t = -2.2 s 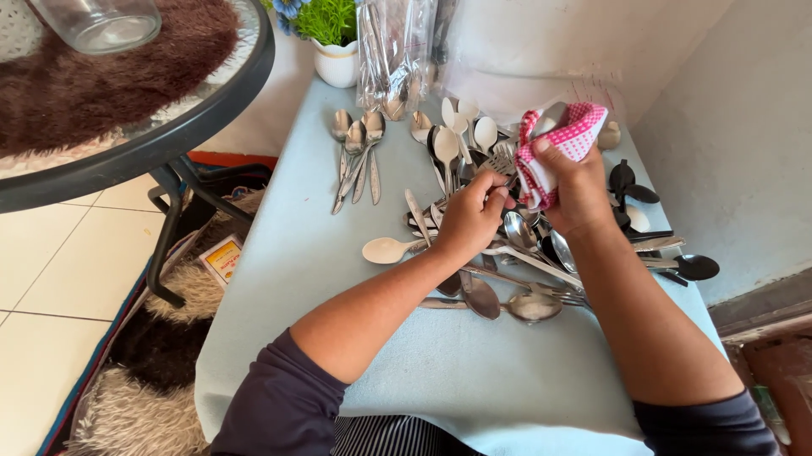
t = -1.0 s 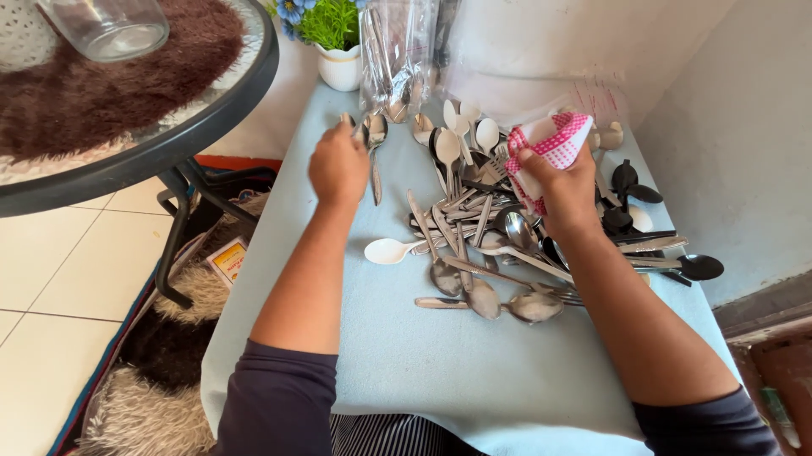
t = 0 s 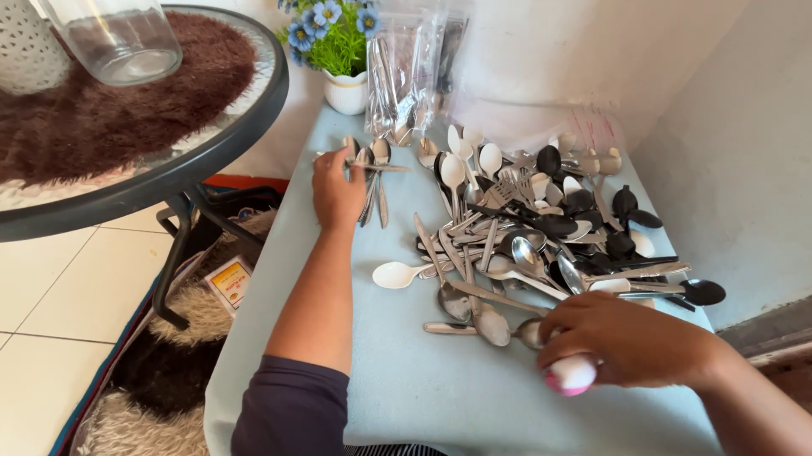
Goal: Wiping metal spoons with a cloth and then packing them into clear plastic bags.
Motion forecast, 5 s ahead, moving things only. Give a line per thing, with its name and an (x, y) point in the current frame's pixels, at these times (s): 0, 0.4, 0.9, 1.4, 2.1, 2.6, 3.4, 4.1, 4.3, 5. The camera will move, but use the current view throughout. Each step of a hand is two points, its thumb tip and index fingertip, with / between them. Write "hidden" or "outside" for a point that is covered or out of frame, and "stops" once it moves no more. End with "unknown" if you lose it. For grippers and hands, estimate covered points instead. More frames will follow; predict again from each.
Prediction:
pink and white checked cloth: (571, 375) (584, 389) stops
metal spoon: (362, 165) (333, 164) (347, 162) (347, 162) (347, 162) (347, 162) (347, 162) (371, 152) (455, 88) (545, 103)
metal spoon: hidden hidden hidden hidden hidden hidden hidden hidden (463, 85) (559, 96)
clear plastic bag: hidden hidden hidden (513, 128) (449, 181) (460, 219) (459, 190) (472, 261) (470, 262) (466, 250)
left hand: (355, 166)/(352, 150) (393, 183)/(390, 190) (389, 192)/(393, 180) (390, 188)/(391, 181) (449, 164)/(444, 170) (461, 171)/(467, 176) (470, 195)/(473, 201) (470, 190)/(477, 194) (474, 190)/(481, 195) (468, 211)/(465, 159)
right hand: (565, 381)/(544, 377) (671, 408)/(576, 365) (551, 210)/(537, 187) (539, 122)/(533, 111) (482, 165)/(466, 112) (493, 134)/(489, 135) (385, 189)/(360, 199) (362, 136)/(359, 140) (476, 55)/(485, 52) (602, 66)/(604, 73)

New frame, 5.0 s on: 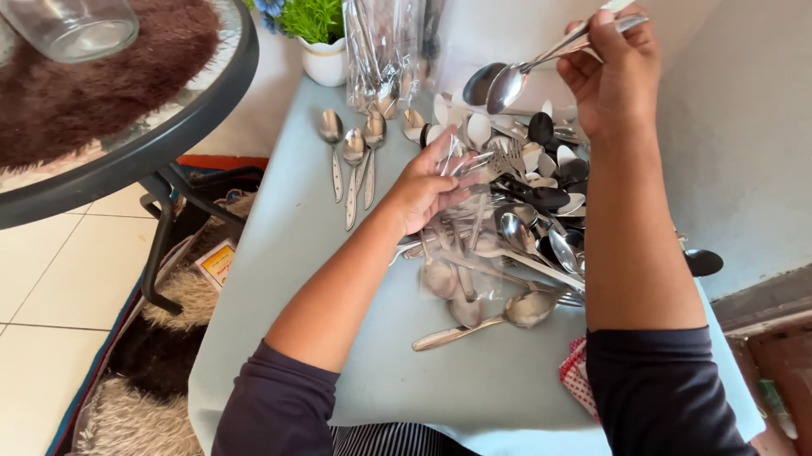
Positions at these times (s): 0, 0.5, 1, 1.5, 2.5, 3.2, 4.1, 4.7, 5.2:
metal spoon: (535, 62) (527, 70) (524, 72) (509, 99) (470, 122) (434, 102) (416, 152) (436, 149) (443, 142)
metal spoon: (552, 53) (543, 60) (541, 62) (520, 89) (470, 119) (501, 313) stops
clear plastic bag: (454, 228) (451, 236) (446, 234) (439, 236) (418, 249) (442, 223) (423, 208) (456, 131) (453, 130)
left hand: (455, 186)/(452, 130) (444, 154)/(444, 149) (455, 165)/(445, 151) (458, 169)/(454, 153) (452, 157)/(463, 151) (426, 142)/(431, 137) (428, 113)/(424, 111) (453, 154)/(454, 155) (424, 113)/(406, 96)
right hand: (600, 16)/(602, 23) (586, 20)/(595, 31) (588, 16)/(590, 26) (548, 38)/(561, 45) (471, 86)/(482, 88) (452, 114)/(465, 83) (418, 120)/(423, 106) (484, 36)/(495, 49) (464, 89)/(463, 93)

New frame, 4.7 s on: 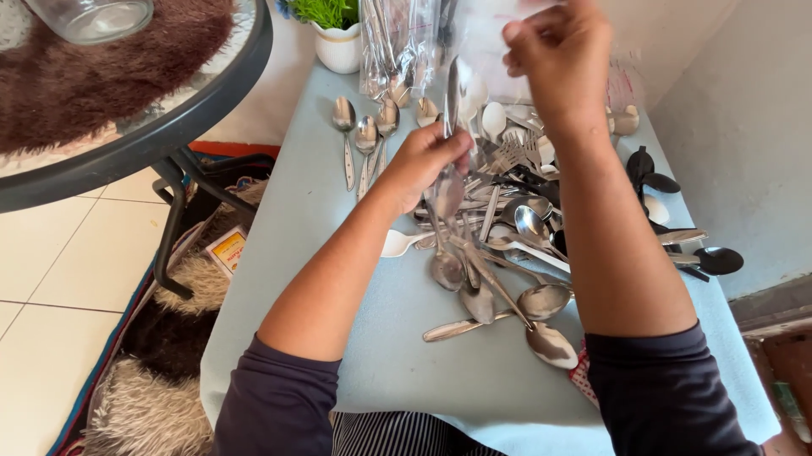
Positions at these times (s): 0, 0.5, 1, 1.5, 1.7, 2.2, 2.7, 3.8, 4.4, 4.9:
metal spoon: (450, 139) (458, 132) (503, 99) (476, 140) (464, 138) (439, 141) (435, 145) (442, 168) (444, 163) (450, 161)
metal spoon: (514, 308) (514, 308) (512, 308) (503, 151) (447, 147) (474, 109) (517, 126) (588, 58) (581, 40) (548, 55)
clear plastic bag: (472, 120) (469, 120) (502, 108) (485, 128) (459, 109) (456, 122) (464, 120) (472, 168) stops
left hand: (467, 144)/(469, 146) (440, 102)/(421, 84) (467, 254)/(483, 269) (465, 128)/(468, 79) (441, 96)/(426, 67) (445, 115)/(451, 122) (446, 124)/(437, 143) (462, 151)/(450, 164) (461, 148)/(459, 160) (474, 130)/(469, 139)
right hand: (505, 22)/(516, 35) (482, 77)/(480, 81) (532, 38)/(531, 47) (478, 84)/(479, 81) (450, 135)/(446, 88) (466, 89)/(473, 72) (529, 83)/(549, 32) (649, 18)/outside outside outside

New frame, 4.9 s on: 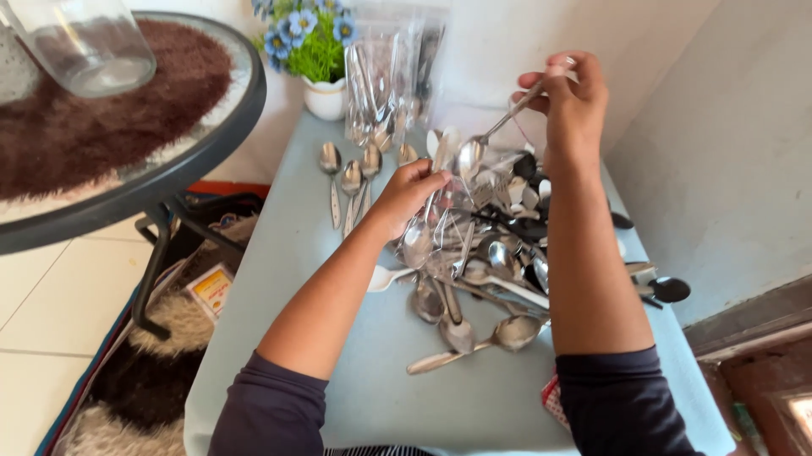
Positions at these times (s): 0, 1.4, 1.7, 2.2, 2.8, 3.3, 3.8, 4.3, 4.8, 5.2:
metal spoon: (428, 203) (438, 195) (445, 214) (443, 213) (441, 193) (435, 185) (434, 177) stops
metal spoon: (507, 118) (553, 88) (539, 100) (495, 157) (486, 155) (474, 160) (467, 175) (461, 176) (451, 167) (449, 168)
clear plastic bag: (447, 209) (462, 183) (471, 193) (470, 175) (464, 154) (468, 142) (465, 131) (454, 136) (448, 134) (444, 134)
left hand: (449, 176)/(444, 184) (466, 158)/(458, 164) (484, 167)/(472, 171) (468, 147)/(459, 153) (456, 132)/(446, 140) (450, 130)/(439, 138) (436, 132)/(442, 130) (429, 127)/(428, 111) (422, 129)/(418, 122) (425, 132)/(420, 121)
right hand: (552, 74)/(550, 67) (620, 46)/(621, 33) (593, 50)/(594, 35) (524, 84)/(514, 87) (506, 84)/(511, 81) (504, 78)/(483, 95) (472, 154)/(473, 130) (473, 124)/(473, 118) stops

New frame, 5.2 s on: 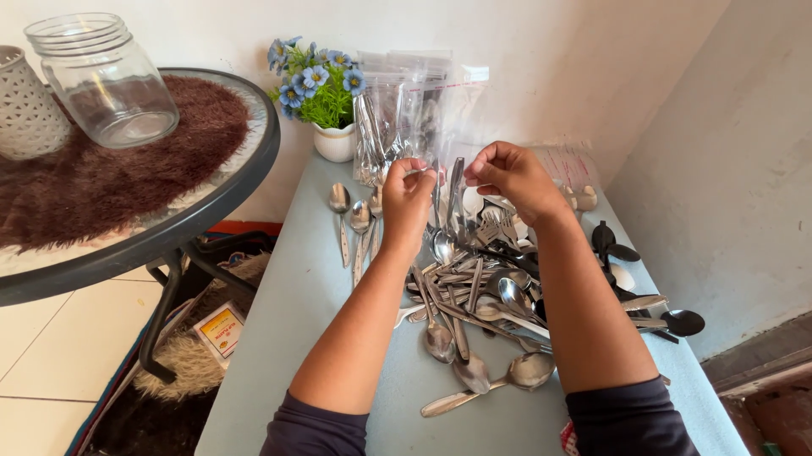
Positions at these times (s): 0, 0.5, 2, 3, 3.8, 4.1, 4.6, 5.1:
metal spoon: (439, 215) (440, 215) (440, 219) (397, 132) (385, 147) stops
metal spoon: (454, 209) (455, 213) (460, 215) (416, 127) (402, 141) (400, 138) (400, 142) (396, 145)
clear plastic bag: (449, 177) (450, 184) (453, 212) (410, 126) (394, 141) (393, 138) (392, 139) (386, 145)
left hand: (430, 176)/(426, 166) (435, 170)/(427, 159) (448, 173)/(439, 162) (418, 126)/(412, 114) (391, 138)/(385, 136) (392, 132)/(376, 132) (381, 138)/(357, 125) (442, 221)/(436, 209)
right hand: (472, 165)/(476, 166) (456, 167)/(460, 150) (471, 186)/(473, 182) (497, 156)/(497, 144) (494, 154)/(491, 147) (493, 156)/(490, 149) (495, 158)/(493, 151) (507, 178)/(507, 175)

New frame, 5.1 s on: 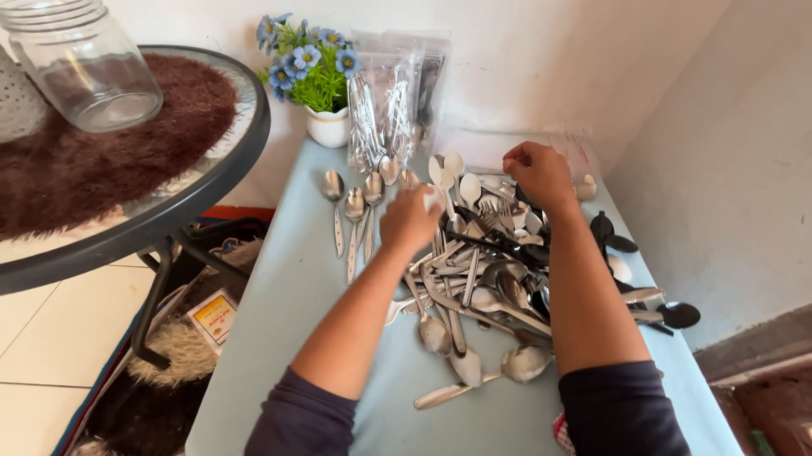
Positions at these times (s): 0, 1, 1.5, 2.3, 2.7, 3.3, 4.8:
clear plastic bag: (507, 149) (507, 146) (500, 147) (450, 243) (452, 289) (474, 255) (464, 275)
pair of metal spoons: (345, 223) (345, 223) (345, 223) (345, 223) (345, 223) (349, 227) (559, 94)
left hand: (439, 207)/(433, 195) (441, 219)/(432, 203) (442, 219)/(432, 203) (450, 180)/(453, 188) (470, 220)/(467, 203) (467, 207)/(469, 203) (457, 189)/(459, 193)
right hand: (506, 164)/(506, 161) (488, 163)/(485, 164) (493, 157)/(490, 160) (466, 243)/(459, 248) (371, 211)/(367, 220) (365, 238)/(362, 247) (556, 77)/(547, 93)

